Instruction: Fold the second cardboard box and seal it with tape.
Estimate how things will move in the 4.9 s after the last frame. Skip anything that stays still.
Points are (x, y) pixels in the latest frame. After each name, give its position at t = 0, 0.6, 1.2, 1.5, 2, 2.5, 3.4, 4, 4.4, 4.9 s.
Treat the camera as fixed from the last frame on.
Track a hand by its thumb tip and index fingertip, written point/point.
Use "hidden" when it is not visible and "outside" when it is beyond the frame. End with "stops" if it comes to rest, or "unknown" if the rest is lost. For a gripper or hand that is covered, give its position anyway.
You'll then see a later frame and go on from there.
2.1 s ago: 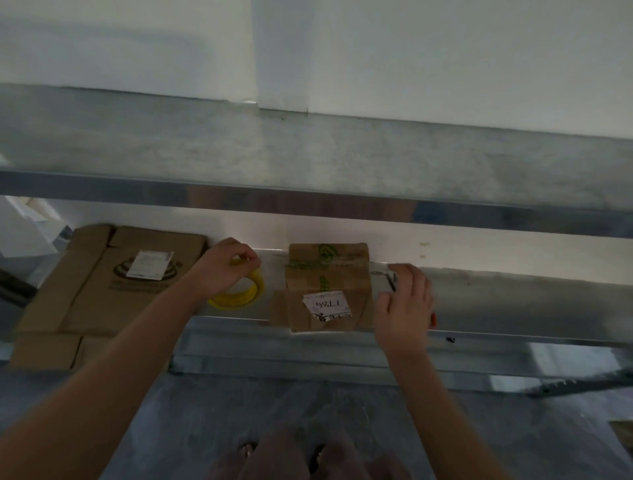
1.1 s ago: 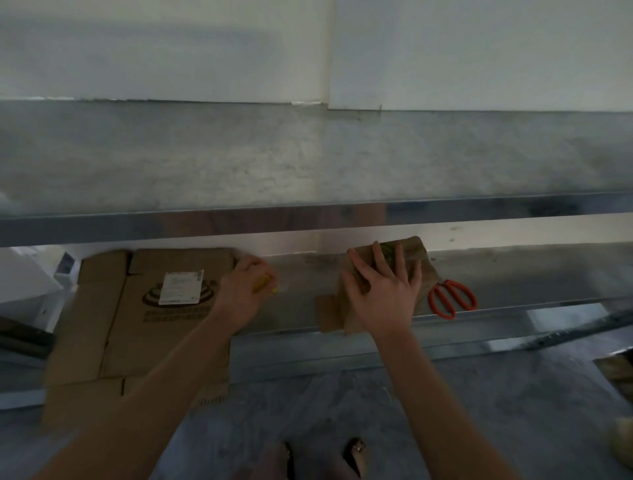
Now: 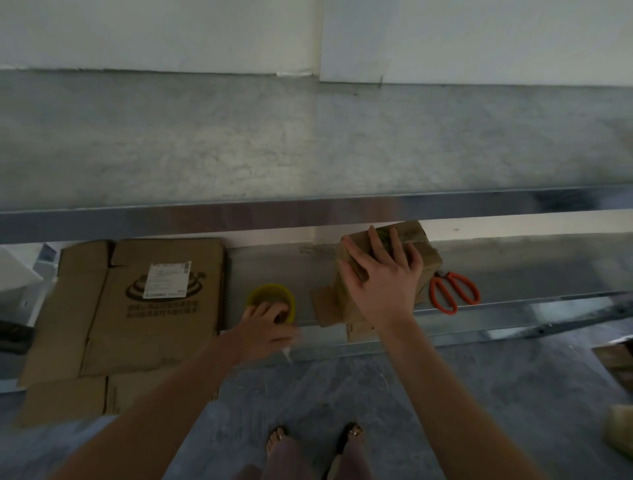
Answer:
small brown cardboard box: (384, 275) (384, 280) (388, 278) (384, 278) (380, 277) (393, 274) (390, 280) (359, 279) (384, 279) (386, 279)
yellow tape roll: (271, 304) (280, 309) (275, 316) stops
left hand: (293, 336)/(302, 328) (302, 320)/(294, 280) (391, 291)/(360, 243) (388, 281)/(359, 238) (379, 289)/(344, 236) (394, 312)/(372, 254) (393, 303)/(383, 249) (362, 307)/(346, 250) (377, 304)/(375, 257) (373, 299)/(376, 247)
right hand: (346, 259)/(349, 239) (343, 269)/(349, 242) (421, 269)/(425, 238) (422, 261)/(424, 242) (415, 263)/(418, 230) (379, 298)/(423, 256) (419, 306)/(432, 252) (374, 293)/(385, 252) (419, 279)/(408, 258) (415, 292)/(415, 249)

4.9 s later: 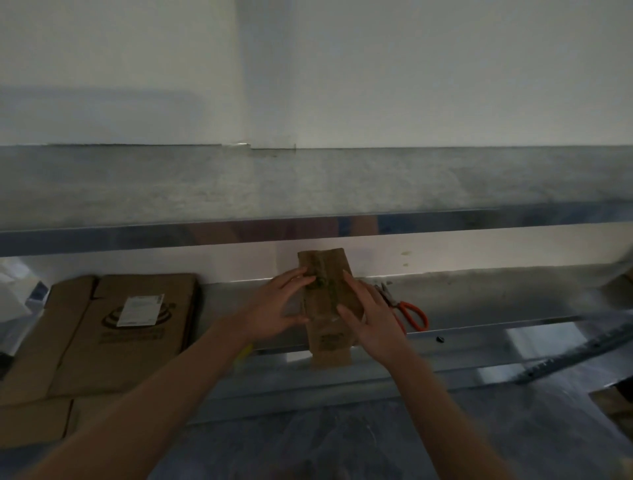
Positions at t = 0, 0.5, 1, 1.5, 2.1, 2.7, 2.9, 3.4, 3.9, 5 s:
yellow tape roll: (237, 346) (237, 346) (237, 346) (230, 337) (229, 337) (219, 353) (225, 349) (275, 350) (273, 335) (258, 354)
left hand: (311, 316)/(313, 272) (305, 331)/(302, 274) (239, 340)/(241, 287) (218, 367)/(229, 337) (217, 355)/(223, 345) (220, 354)/(229, 336) (230, 358)/(238, 331) (287, 349)/(277, 325) (294, 339)/(284, 318) (275, 339)/(269, 320)
right hand: (338, 305)/(343, 272) (332, 312)/(344, 278) (238, 347)/(242, 302) (220, 386)/(260, 369) (254, 372)/(257, 378) (262, 364)/(268, 370) (265, 348)/(279, 355) (320, 321)/(332, 330) (337, 304)/(347, 313) (358, 301)/(366, 308)

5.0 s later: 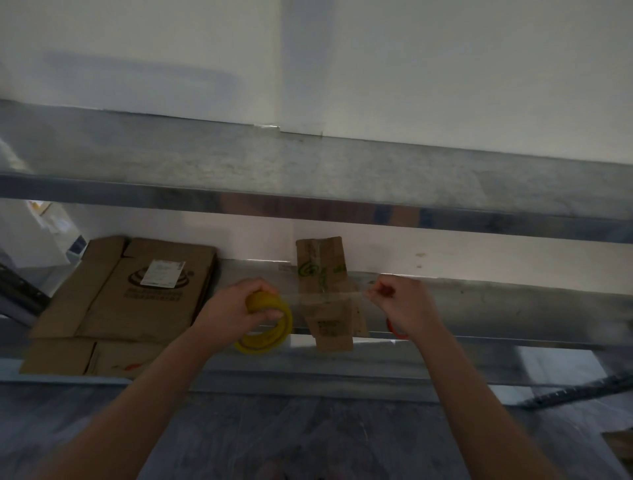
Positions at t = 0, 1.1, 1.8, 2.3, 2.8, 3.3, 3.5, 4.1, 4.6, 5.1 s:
small brown cardboard box: (326, 290) (329, 287) (329, 287) (341, 285) (341, 283) (341, 282) (341, 281) (340, 285) (337, 280) (325, 280)
yellow tape roll: (263, 324) (282, 305) (281, 304) (295, 298) (294, 297) (271, 293) (280, 297) (273, 288) (283, 288) (268, 295)
red-handled scissors: (396, 329) (396, 329) (396, 329) (396, 329) (396, 329) (396, 329) (396, 329) (396, 329) (404, 312) (403, 319)
left hand: (281, 314)/(277, 295) (293, 299)/(301, 281) (291, 300)/(300, 278) (300, 297)/(307, 277) (303, 297)/(303, 274) (284, 305)/(280, 286) (284, 302)/(288, 277) (277, 295)/(283, 276) (280, 298)/(284, 277) (273, 301)/(274, 283)
right hand: (364, 291)/(372, 299) (353, 289)/(355, 268) (335, 313)/(345, 263) (349, 296)/(356, 268) (350, 294)/(354, 256) (348, 297)/(351, 261) (350, 296)/(352, 261) (352, 297)/(363, 252) (400, 321)/(413, 307) (405, 318)/(410, 323)

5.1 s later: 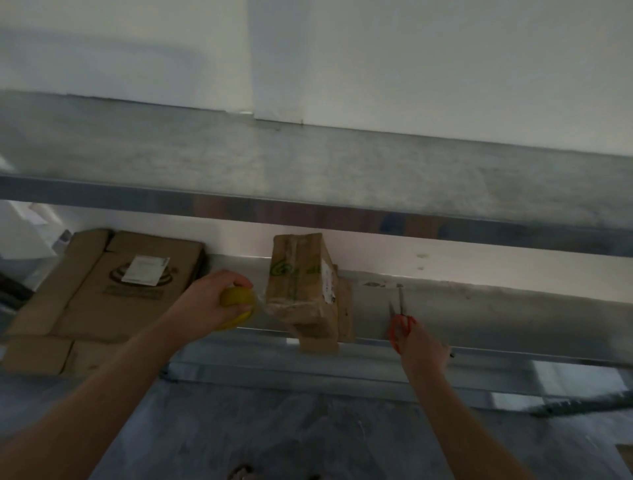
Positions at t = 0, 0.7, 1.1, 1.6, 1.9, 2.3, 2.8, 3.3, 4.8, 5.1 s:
small brown cardboard box: (305, 289) (268, 290) (277, 295) (277, 295) (277, 295) (277, 295) (277, 295) (277, 295) (277, 295) (282, 292)
yellow tape roll: (235, 306) (218, 309) (223, 311) (223, 311) (219, 310) (222, 310) (224, 311) (222, 311) (232, 313) (229, 313)
red-handled scissors: (401, 325) (278, 401) (260, 394) (256, 385) (258, 387) (259, 383) (260, 380) (266, 396) (269, 374) (271, 380)
left hand: (250, 308)/(252, 288) (234, 302)/(259, 278) (241, 308)/(279, 279) (241, 310)/(277, 279) (241, 310)/(273, 276) (242, 307)/(267, 276) (247, 306)/(272, 273) (243, 303)/(275, 275) (255, 308)/(274, 303) (253, 309)/(269, 305)
right hand: (401, 326)/(407, 331) (272, 413)/(292, 413) (256, 410)/(263, 409) (249, 387)/(257, 392) (255, 388)/(260, 397) (253, 386)/(264, 396) (261, 378)/(262, 389) (255, 398)/(270, 396) (266, 365)/(269, 387) (265, 376)/(275, 395)

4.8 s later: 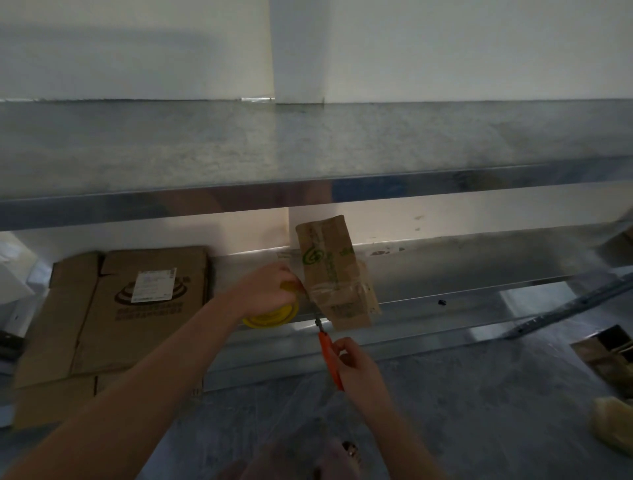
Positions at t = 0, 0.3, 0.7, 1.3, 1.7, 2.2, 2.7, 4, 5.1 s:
small brown cardboard box: (332, 269) (330, 271) (329, 269) (343, 270) (343, 270) (350, 264) (358, 269) (355, 262) (354, 262)
yellow tape roll: (272, 305) (269, 306) (273, 304) (305, 298) (316, 301) (313, 301) (311, 297) (263, 310) (256, 299)
red-handled scissors: (327, 350) (329, 356) (363, 353) (405, 286) (401, 282) (412, 285) stops
left hand: (294, 295)/(309, 286) (292, 296)/(305, 290) (293, 295)/(304, 288) (318, 300)/(319, 283) (329, 302)/(327, 287) (328, 302)/(332, 289) (332, 289)/(336, 285) (276, 295)/(279, 291) (270, 280)/(273, 279)
right hand: (321, 344)/(331, 362) (323, 354)/(336, 369) (361, 365)/(375, 352) (411, 292)/(422, 288) (412, 285)/(411, 271) (341, 278)/(346, 254) (346, 277)/(356, 250) stops

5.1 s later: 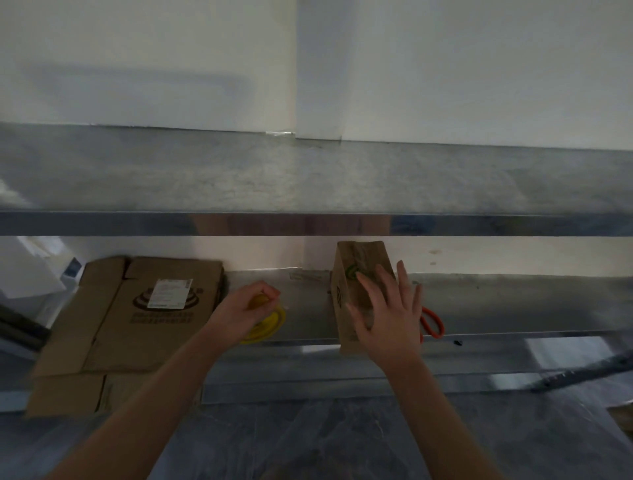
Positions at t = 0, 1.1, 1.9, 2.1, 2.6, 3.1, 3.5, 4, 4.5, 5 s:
small brown cardboard box: (362, 292) (362, 293) (362, 293) (362, 293) (362, 293) (362, 293) (362, 293) (370, 297) (369, 297) (374, 297)
yellow tape roll: (260, 319) (247, 309) (250, 292) (264, 294) (261, 302) stops
left hand: (276, 301)/(278, 302) (260, 318)/(257, 289) (265, 310)/(258, 306) (278, 317)/(274, 304) (267, 322)/(266, 305) (272, 333)/(273, 304) (340, 336)/(335, 296) (374, 313)/(375, 297) (348, 312)/(370, 287) (373, 310)/(370, 292)
right hand: (351, 302)/(361, 276) (272, 319)/(270, 320) (296, 323)/(294, 325) (309, 331)/(306, 333) (290, 344)/(284, 350) (295, 362)/(303, 347) (373, 335)/(378, 301) (387, 311)/(388, 289) (394, 315)/(392, 293) (388, 310)/(397, 288)

